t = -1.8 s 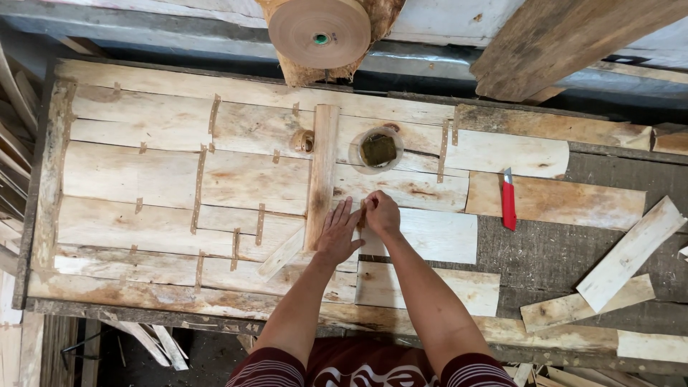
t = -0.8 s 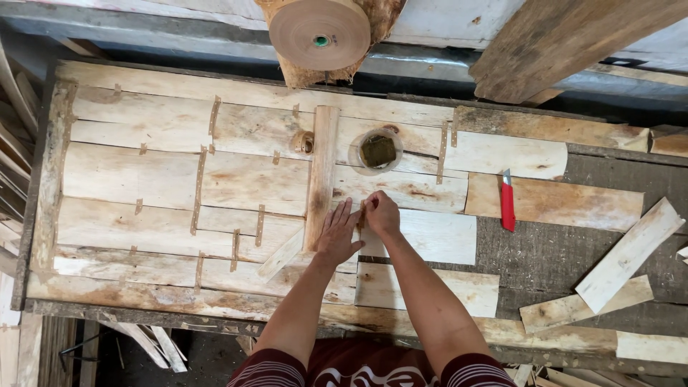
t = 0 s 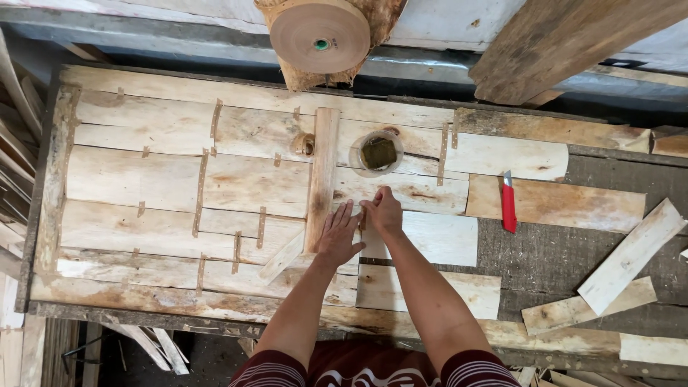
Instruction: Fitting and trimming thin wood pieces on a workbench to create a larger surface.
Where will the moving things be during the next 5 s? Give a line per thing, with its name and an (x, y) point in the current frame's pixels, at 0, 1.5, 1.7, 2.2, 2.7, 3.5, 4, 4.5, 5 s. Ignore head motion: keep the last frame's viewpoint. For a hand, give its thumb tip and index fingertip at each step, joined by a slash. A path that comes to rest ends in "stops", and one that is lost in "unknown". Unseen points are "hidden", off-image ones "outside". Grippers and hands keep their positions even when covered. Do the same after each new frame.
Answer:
right hand: (359, 201)/(377, 200) (364, 205)/(382, 199) (364, 208)/(381, 200) (365, 213)/(380, 203) (364, 219)/(378, 205) (360, 229)/(374, 203) (359, 225)/(373, 206) (363, 215)/(368, 210) (364, 211)/(373, 204)

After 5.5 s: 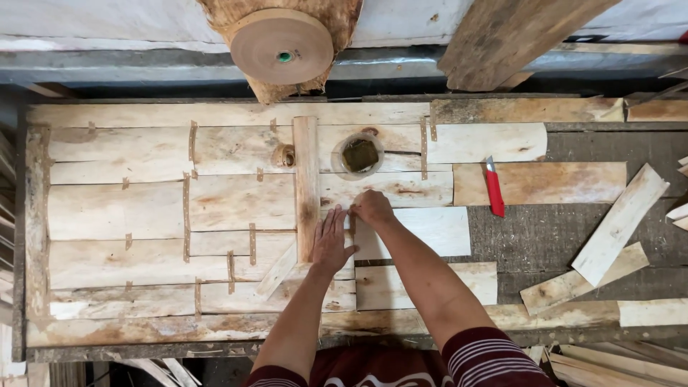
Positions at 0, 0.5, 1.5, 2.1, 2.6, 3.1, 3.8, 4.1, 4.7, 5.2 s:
small pale veneer strip: (277, 272) (277, 272) (277, 272) (277, 272) (277, 272) (277, 272) (277, 272) (277, 281) (275, 271) (311, 282)
left hand: (359, 249)/(344, 210) (358, 247)/(343, 210) (358, 249)/(343, 211) (359, 250)/(343, 211) (357, 249)/(349, 213) (356, 246)/(353, 227) (315, 257)/(303, 234) (300, 268)/(286, 244) (274, 262)/(263, 254) (291, 268)/(293, 270)
right hand: (349, 210)/(357, 206) (348, 207)/(358, 206) (347, 202)/(357, 206) (353, 223)/(360, 211) (354, 235)/(359, 215) (362, 240)/(358, 225) (354, 264)/(348, 254) (347, 267)/(343, 253) (322, 277)/(319, 264) (334, 283)/(328, 282)

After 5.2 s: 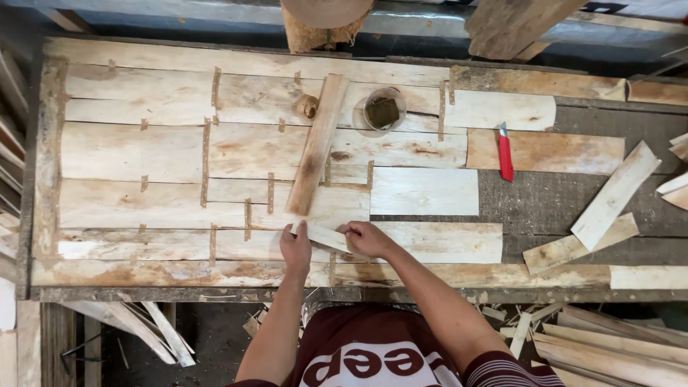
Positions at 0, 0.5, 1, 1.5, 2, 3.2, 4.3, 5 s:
small pale veneer strip: (321, 236) (365, 225) (392, 233) (409, 234) (428, 221) (437, 209) stops
red utility knife: (505, 154) (505, 154) (505, 154) (505, 154) (505, 154) (505, 159) (449, 191) (448, 192)
left hand: (303, 221)/(305, 224) (324, 220)/(333, 214) (389, 236)/(386, 231) (410, 240)/(407, 237) (434, 226)/(428, 224) (443, 213)/(435, 212) (437, 211)/(437, 192) (437, 210)/(438, 191)
right hand: (345, 236)/(339, 236) (394, 226)/(389, 227) (408, 252)/(407, 252) (434, 246)/(431, 256) (484, 226)/(479, 223) (504, 166)/(505, 159) (452, 199)/(453, 180) (452, 201)/(451, 179)

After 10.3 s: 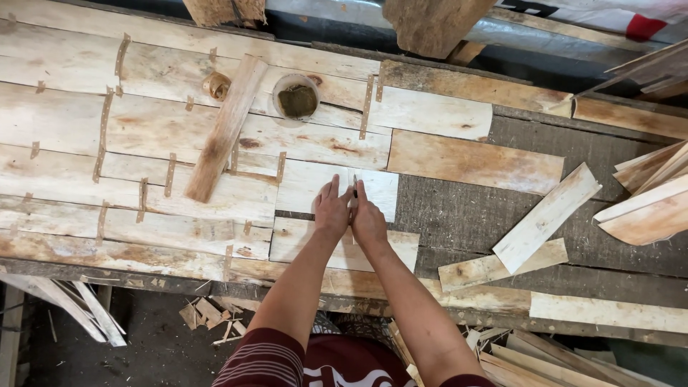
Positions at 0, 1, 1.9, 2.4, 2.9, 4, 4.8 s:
small pale veneer strip: (355, 206) (361, 202) (361, 203) (360, 204) (361, 203) (362, 203) (369, 196)
red utility knife: (356, 192) (364, 194) (363, 196) (363, 196) (362, 199) (361, 209) (368, 211)
right hand: (354, 209)/(363, 180) (358, 207)/(375, 184) (360, 205)/(375, 185) (359, 211)/(374, 185) (356, 213)/(373, 190) (357, 217)/(371, 199) (363, 223)/(377, 202)

